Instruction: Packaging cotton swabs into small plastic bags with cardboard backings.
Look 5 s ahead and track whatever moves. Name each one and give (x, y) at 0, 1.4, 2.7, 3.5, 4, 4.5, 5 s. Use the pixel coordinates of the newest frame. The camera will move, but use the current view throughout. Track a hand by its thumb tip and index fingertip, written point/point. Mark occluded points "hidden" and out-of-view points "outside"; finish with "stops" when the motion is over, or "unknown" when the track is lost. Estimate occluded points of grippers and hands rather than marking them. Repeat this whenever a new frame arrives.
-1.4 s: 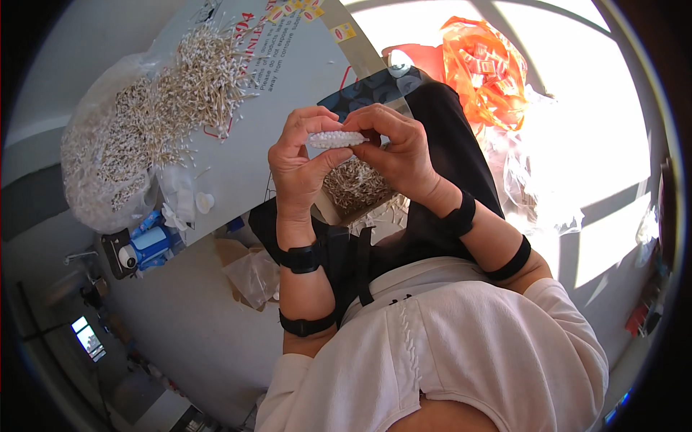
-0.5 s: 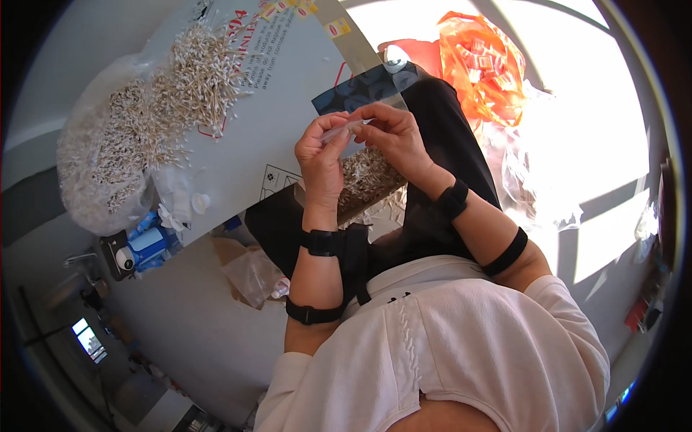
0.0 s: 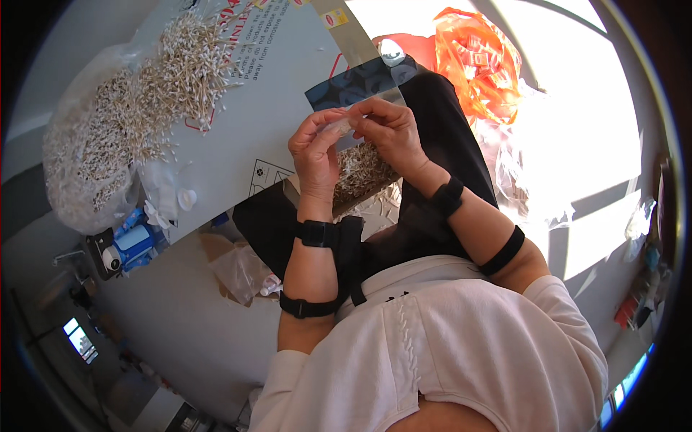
small clear bag of cotton swabs with yellow card: (341, 126) (346, 132) (348, 124) (346, 128) (341, 126) (335, 124) (314, 131)
left hand: (340, 124)/(339, 118) (332, 126)/(329, 128) (328, 104)/(331, 117) (339, 135)/(336, 116) (317, 128)/(314, 123) (337, 135)/(332, 144) (327, 160)/(328, 168)
right hand: (353, 120)/(349, 117) (360, 114)/(356, 120) (369, 104)/(369, 112) (361, 130)/(357, 118) (360, 121)/(356, 122) (357, 118)/(357, 127) (326, 146)/(334, 150)

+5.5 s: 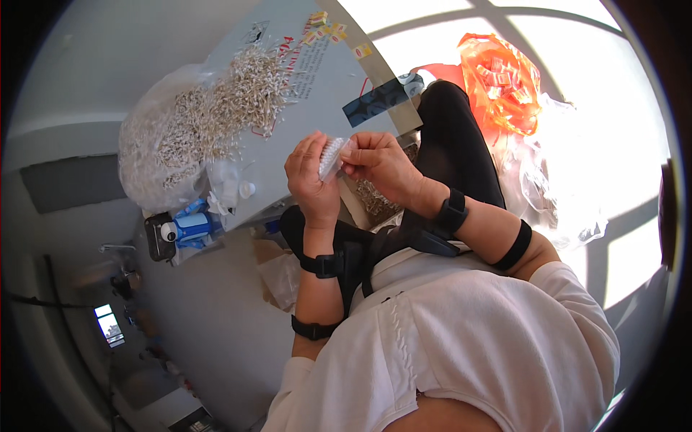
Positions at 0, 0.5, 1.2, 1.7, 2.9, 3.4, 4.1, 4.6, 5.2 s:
small clear bag of cotton swabs with yellow card: (333, 158) (325, 171) (338, 162) (331, 164) (336, 158) (361, 136) (365, 138) (362, 142) (364, 136)
left hand: (331, 157)/(323, 136) (328, 165)/(320, 148) (358, 169)/(342, 146) (349, 169)/(335, 153) (335, 158)/(330, 151) (349, 133)/(349, 138) (363, 128)/(364, 129) (362, 131)/(362, 132) (375, 140)/(362, 132)
right hand: (343, 149)/(346, 158) (338, 166)/(341, 173) (353, 166)/(340, 150) (351, 175)/(343, 160) (360, 165)/(362, 157) (367, 141)/(362, 121) (372, 151)/(371, 134) (371, 154)/(368, 133) (367, 149)/(372, 133)

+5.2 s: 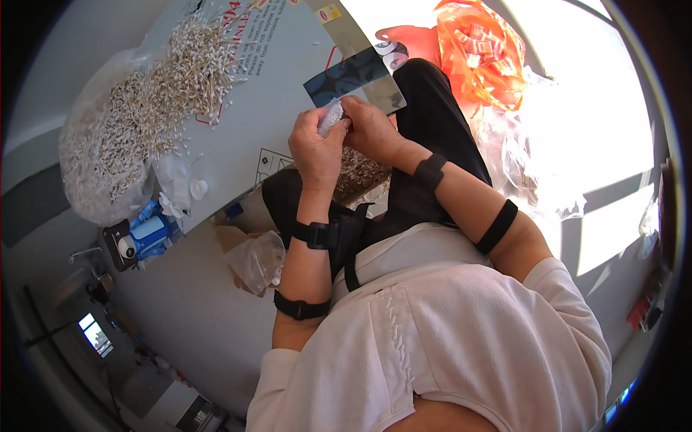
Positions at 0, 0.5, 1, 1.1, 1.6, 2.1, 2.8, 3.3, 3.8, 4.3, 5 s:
small clear bag of cotton swabs with yellow card: (332, 118) (325, 119) (319, 130) (317, 131) (325, 141) (315, 148) (295, 148) (294, 145) (301, 137) stops
left hand: (346, 123)/(330, 114) (340, 123)/(322, 110) (341, 131)/(319, 122) (338, 134)/(316, 125) (318, 135)/(309, 143) (310, 138)/(304, 145) (284, 132)/(282, 140) (281, 132)/(281, 140) (281, 131)/(282, 138) (280, 130)/(283, 138) (265, 132)/(268, 142)
right hand: (335, 132)/(340, 113) (332, 132)/(329, 119) (324, 133)/(316, 117) (322, 135)/(313, 118) (322, 147)/(308, 133) (312, 155)/(296, 142) (309, 137)/(293, 126) (308, 127)/(294, 120) (315, 102)/(313, 112) (311, 99)/(304, 110) (315, 97)/(297, 106)

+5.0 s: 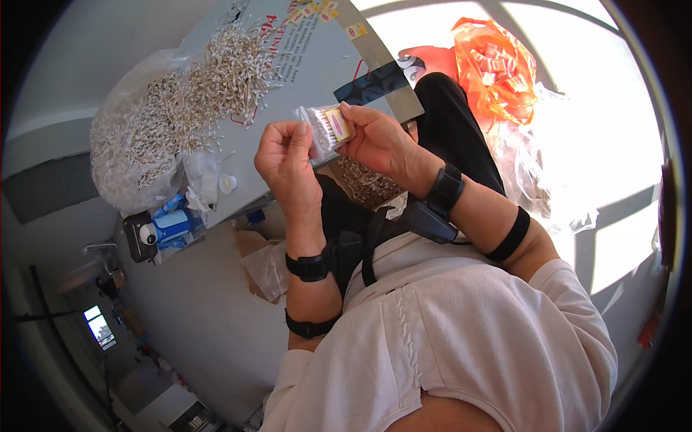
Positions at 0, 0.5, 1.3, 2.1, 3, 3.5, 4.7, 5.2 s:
small clear bag of cotton swabs with yellow card: (329, 129) (330, 123) (333, 121) (351, 112) (356, 111) (340, 117) (339, 145) (346, 115)
left hand: (301, 122)/(303, 131) (301, 120)/(303, 133) (322, 129)/(318, 135) (349, 152)/(368, 128) (350, 157)/(370, 134) (340, 128)/(324, 120) (335, 142)/(319, 117) (336, 134)/(331, 122)
right hand: (345, 100)/(328, 107) (348, 97)/(331, 105) (349, 97)/(331, 104) (342, 99)/(328, 106) (352, 93)/(336, 102) (347, 92)/(338, 80) (331, 162)/(318, 131) (346, 133)/(336, 111)

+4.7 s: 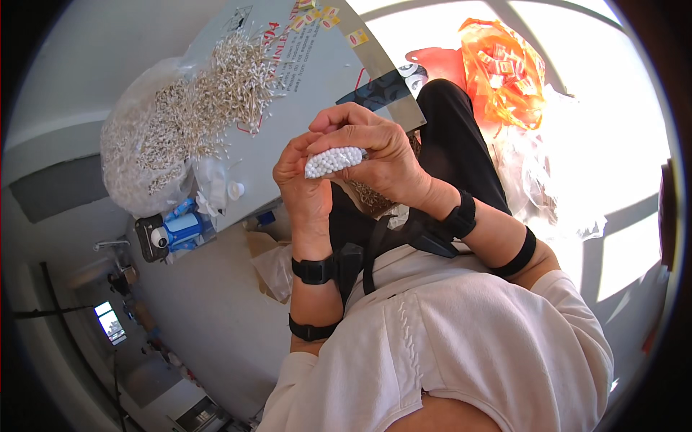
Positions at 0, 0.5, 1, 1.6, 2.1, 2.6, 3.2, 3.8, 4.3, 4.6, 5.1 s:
small clear bag of cotton swabs with yellow card: (334, 163) (343, 130) (372, 116) (452, 80) (389, 137) (379, 148) (377, 152) (375, 152) (376, 149) (378, 139) (381, 133)
left hand: (332, 159)/(316, 133) (334, 150)/(329, 137) (345, 144)/(350, 142) (345, 143)/(350, 144) (374, 130)/(363, 102) (373, 136)/(371, 115) (373, 140)/(369, 121) (373, 141)/(367, 125) (372, 140)/(368, 120) (378, 136)/(363, 107) (388, 141)/(380, 122)
right hand: (326, 182)/(312, 152) (342, 150)/(333, 128) (376, 108)/(369, 108) (456, 77)/(453, 73) (391, 131)/(382, 125) (379, 148)/(369, 138) (377, 150)/(367, 140) (374, 154)/(365, 145) (375, 153)/(365, 142) (379, 145)/(369, 133) (385, 142)/(378, 120)

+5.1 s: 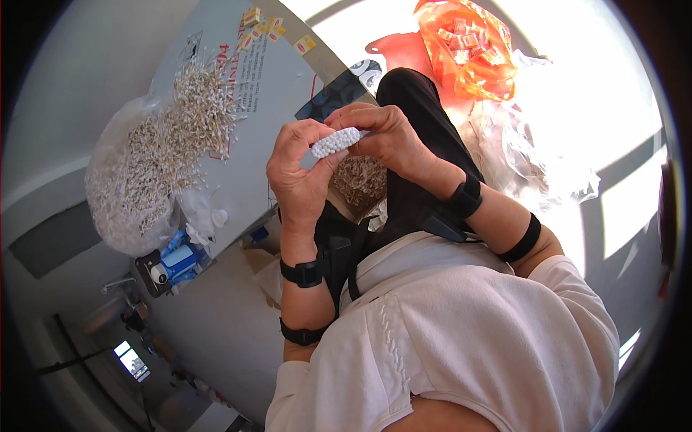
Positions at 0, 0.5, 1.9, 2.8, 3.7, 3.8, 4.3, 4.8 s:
small clear bag of cotton swabs with yellow card: (336, 144) (343, 128) hidden hidden hidden hidden hidden hidden
small empty clear plastic bag: hidden hidden hidden (264, 192) (307, 136) (310, 129) (319, 121) (362, 91)
left hand: (344, 150)/(332, 134) (342, 145)/(321, 122) (216, 226)/(207, 224) (263, 207)/(258, 208) (217, 200)/(220, 208) (254, 168)/(262, 174) (336, 126)/(330, 137) (374, 116)/(362, 121)
right hand: (344, 150)/(331, 130) (349, 140)/(340, 124) (365, 136)/(362, 136) (270, 185)/(272, 200) (312, 142)/(305, 141) (314, 137)/(308, 135) (347, 110)/(351, 109) (370, 111)/(373, 111)

